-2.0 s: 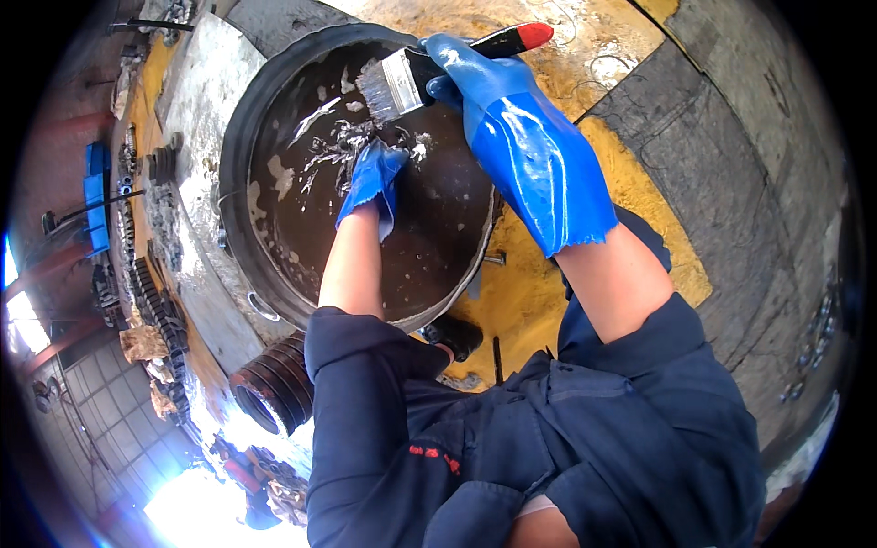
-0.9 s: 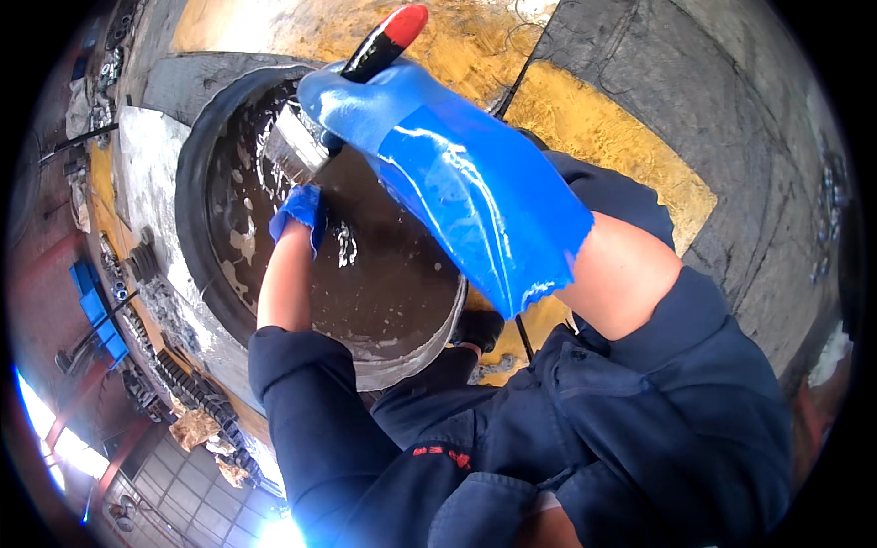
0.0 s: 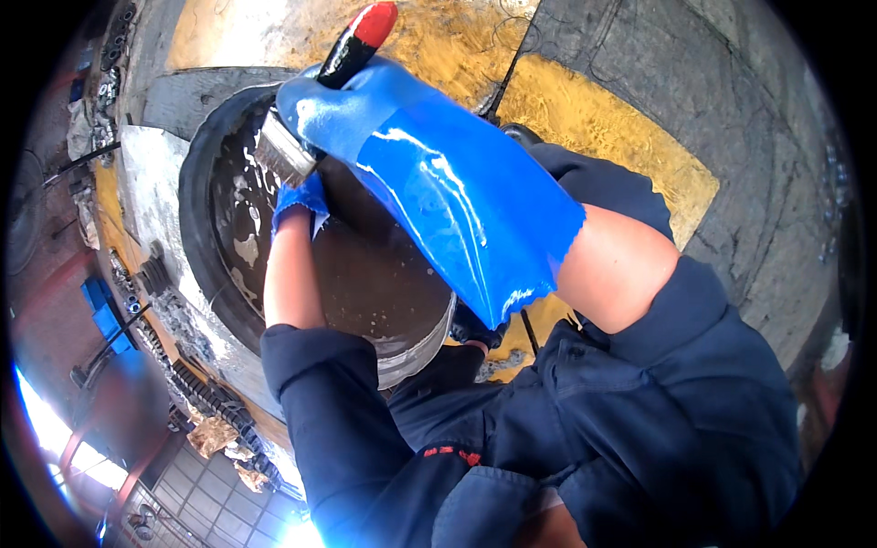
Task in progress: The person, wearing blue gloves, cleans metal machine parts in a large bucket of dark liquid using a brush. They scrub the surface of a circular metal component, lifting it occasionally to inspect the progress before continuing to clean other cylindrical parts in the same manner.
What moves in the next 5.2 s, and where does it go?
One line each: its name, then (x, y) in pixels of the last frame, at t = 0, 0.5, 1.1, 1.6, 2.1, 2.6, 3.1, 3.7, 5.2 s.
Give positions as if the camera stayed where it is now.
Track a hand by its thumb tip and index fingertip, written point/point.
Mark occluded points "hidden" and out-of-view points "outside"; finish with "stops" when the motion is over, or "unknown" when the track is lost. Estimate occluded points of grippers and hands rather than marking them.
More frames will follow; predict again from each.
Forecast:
paintbrush with red-tipped black handle: (318, 110) (334, 85) (341, 61) (306, 69) (304, 166) (341, 224) (305, 213) (317, 236) (356, 220)
dark metal flange ring with bolt holes: hidden hidden hidden hidden (359, 224) (388, 278) (389, 301) (353, 316) (348, 322)
left hand: (317, 167)/(313, 159) (324, 142)/(311, 130) (316, 155)/(309, 144) (316, 173)/(306, 168) (338, 218)/(317, 214) (356, 274)/(361, 246) (353, 301)/(352, 269) (322, 321)/(325, 315) (360, 345)/(336, 319)
right hand: (290, 86)/(297, 117) (295, 77)/(304, 107) (310, 43)/(319, 73) (282, 76)/(307, 88) (308, 177)/(318, 163) (339, 243)/(355, 226) (300, 239)/(321, 228) (316, 251)/(334, 234) (336, 234)/(352, 225)

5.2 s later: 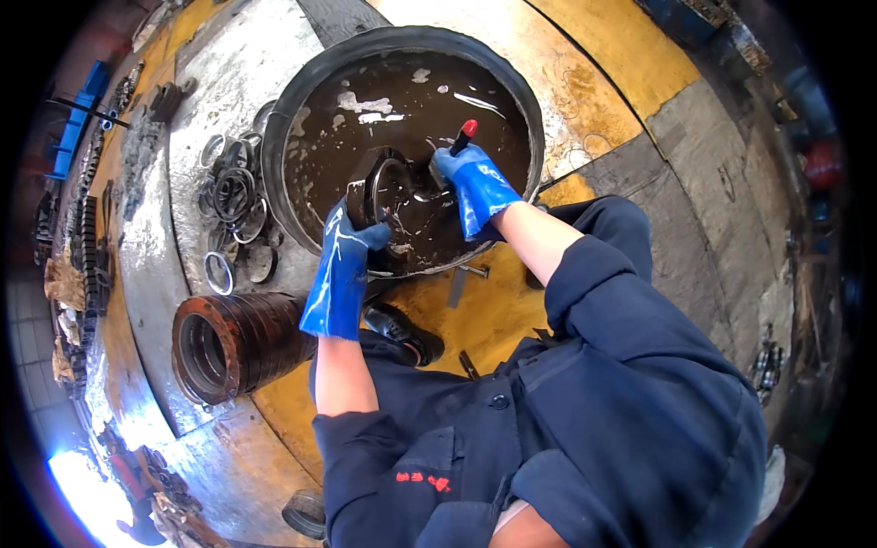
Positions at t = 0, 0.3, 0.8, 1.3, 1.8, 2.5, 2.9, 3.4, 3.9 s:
paintbrush with red-tipped black handle: (451, 155) (413, 146) (404, 255) (431, 232) (388, 186) (392, 208) (398, 203) (377, 201) (390, 188)
dark metal flange ring with bolt holes: (392, 205) (378, 208) (366, 212) stops
left hand: (384, 230)/(378, 200) (326, 198)/(341, 189) (320, 202)/(323, 190) (326, 213)/(330, 199) (319, 205)/(332, 202) (322, 201)/(335, 195) (322, 203)/(335, 194) (324, 206)/(327, 199) (327, 229)/(320, 197)
right hand: (437, 148)/(437, 160) (402, 145)/(401, 156) (386, 262)/(371, 251) (425, 242)/(413, 235) (385, 193)/(384, 198) (372, 206)/(379, 195) (374, 198)/(378, 185) (362, 217)/(366, 221) (398, 176)/(395, 175)

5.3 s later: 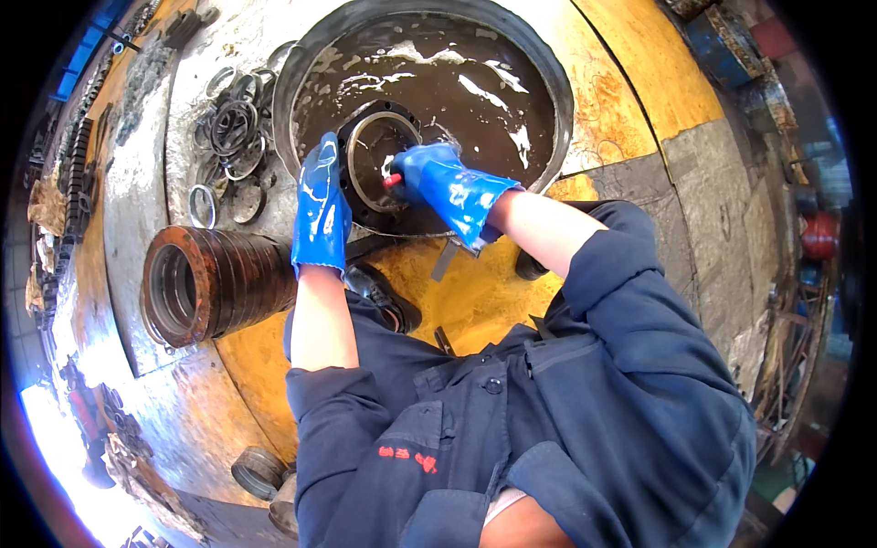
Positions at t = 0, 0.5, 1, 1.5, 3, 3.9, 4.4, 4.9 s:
paintbrush with red-tipped black handle: (404, 175) (388, 151) (457, 134) (396, 133) (434, 206) (422, 181) (455, 157) (461, 152)
left hand: (331, 141)/(342, 136) (321, 140)/(333, 130) (324, 146)/(331, 131) (325, 146)/(330, 128) (325, 164)/(325, 132) (330, 164)/(323, 134) (347, 146)/(343, 136) (351, 132)/(350, 135)
right hand: (399, 187)/(405, 177) (381, 147)/(371, 149) (456, 122)/(451, 138) (391, 122)/(380, 123) (425, 210)/(413, 204) (413, 190)/(406, 185) (451, 152)/(455, 160) (449, 147)/(452, 157)

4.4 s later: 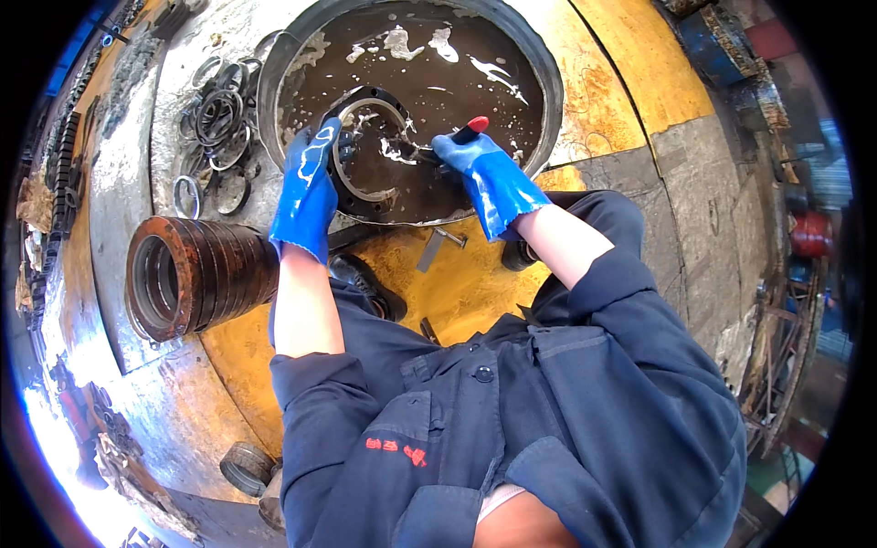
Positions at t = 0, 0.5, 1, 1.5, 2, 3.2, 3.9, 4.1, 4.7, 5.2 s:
paintbrush with red-tipped black handle: (438, 145) (444, 141) (385, 125) (461, 94) (460, 80) (448, 79) (407, 78) (453, 78) (461, 77) (418, 74)
dark metal flange ring with bolt holes: (371, 152) (370, 150) (370, 154) (389, 151) (385, 158) (385, 162) (373, 158) (385, 151) (389, 153) (375, 157)
left hand: (328, 134)/(324, 125) (332, 120)/(332, 124) (279, 123)/(315, 125) (334, 131)/(352, 128) (355, 131)/(359, 129) (397, 113)/(400, 114) (371, 171)/(371, 131) (377, 170)/(371, 131) (374, 165)/(371, 134) (369, 162)/(367, 138)
right hand: (434, 140)/(438, 148) (432, 135)/(435, 145) (380, 110)/(371, 119) (457, 88)/(459, 104) (451, 64)/(448, 89) (445, 81)/(441, 89) (403, 79)/(400, 93) (442, 71)/(440, 85) (455, 74)/(451, 82) (412, 72)/(404, 85)

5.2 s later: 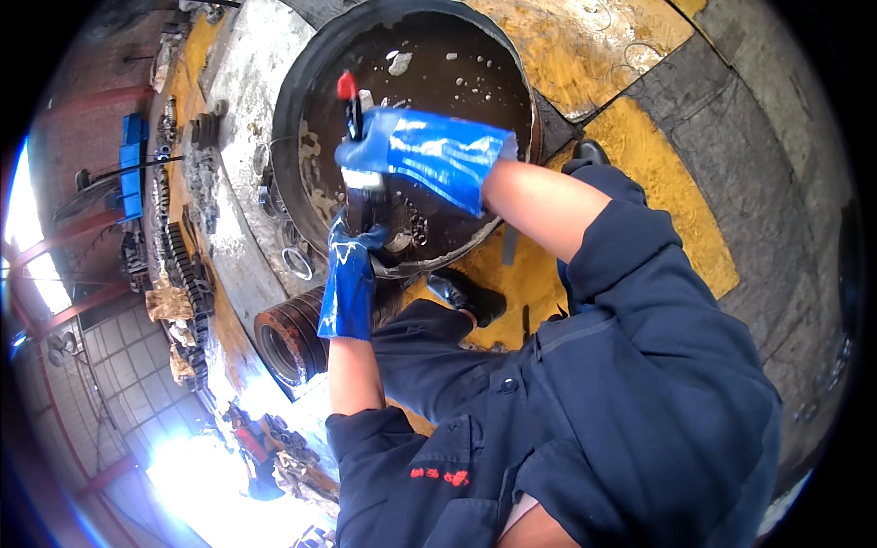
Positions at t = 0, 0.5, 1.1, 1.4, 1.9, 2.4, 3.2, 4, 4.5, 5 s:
paintbrush with red-tipped black handle: (358, 148) (421, 110) (347, 133) (378, 118) (399, 113) (375, 146) (389, 142) (357, 188) (389, 173) (366, 195)
dark metal flange ring with bolt holes: (386, 214) (404, 206) (375, 211) (379, 214) (389, 204) (386, 214) stops
left hand: (381, 223)/(373, 200) (400, 175)/(395, 167) (385, 237)/(372, 207) (384, 236)/(368, 207) (367, 221)/(359, 206) (359, 219)/(354, 205) (363, 212)/(354, 203) (312, 218)/(343, 204) (316, 215)/(350, 205) (309, 218)/(343, 205)
right hand: (345, 157)/(358, 160) (415, 121)/(427, 116) (337, 143)/(360, 149) (364, 131)/(380, 129) (381, 126)/(392, 137) (358, 155)/(363, 161) (383, 142)/(387, 147) (352, 197)/(360, 195) (378, 181)/(382, 166) (364, 206)/(359, 203)

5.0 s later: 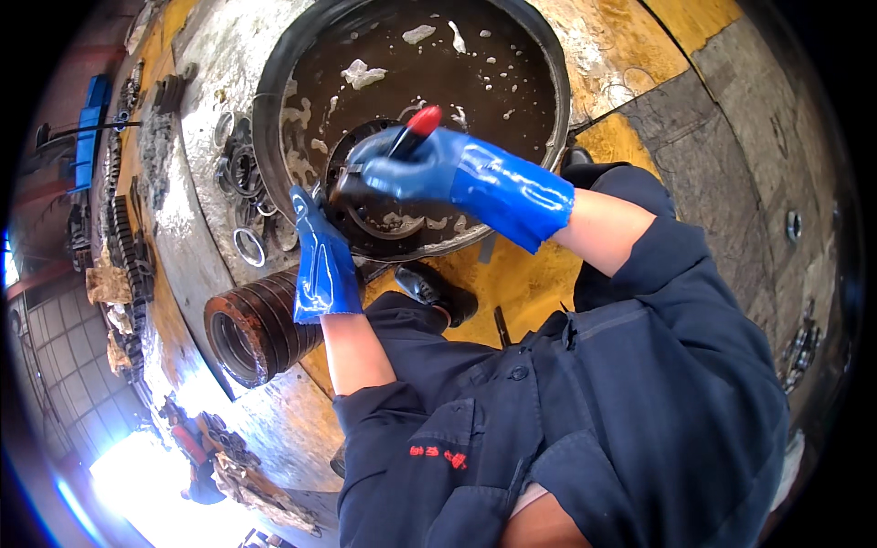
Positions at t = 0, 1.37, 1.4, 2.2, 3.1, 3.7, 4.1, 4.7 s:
paintbrush with red-tipped black handle: (380, 159) (375, 117) (377, 115) (444, 78) (446, 70) (419, 58) (417, 69) (446, 62)
dark metal flange ring with bolt holes: (381, 189) (391, 199) (390, 200) (404, 187) (396, 174) (388, 180) (391, 178) (396, 181)
left hand: (291, 183)/(328, 176) (402, 202)/(383, 164) (400, 201)/(381, 164) (406, 131)/(401, 129) (392, 207)/(379, 170) (389, 203)/(378, 166) (392, 199)/(380, 165) (399, 140)/(389, 126)
right hand: (376, 170)/(366, 167) (354, 118)/(374, 124) (358, 111)/(379, 118) (439, 87)/(444, 91) (432, 67)/(440, 77) (404, 51)/(408, 71) (402, 66)/(412, 81) (437, 62)/(446, 73)

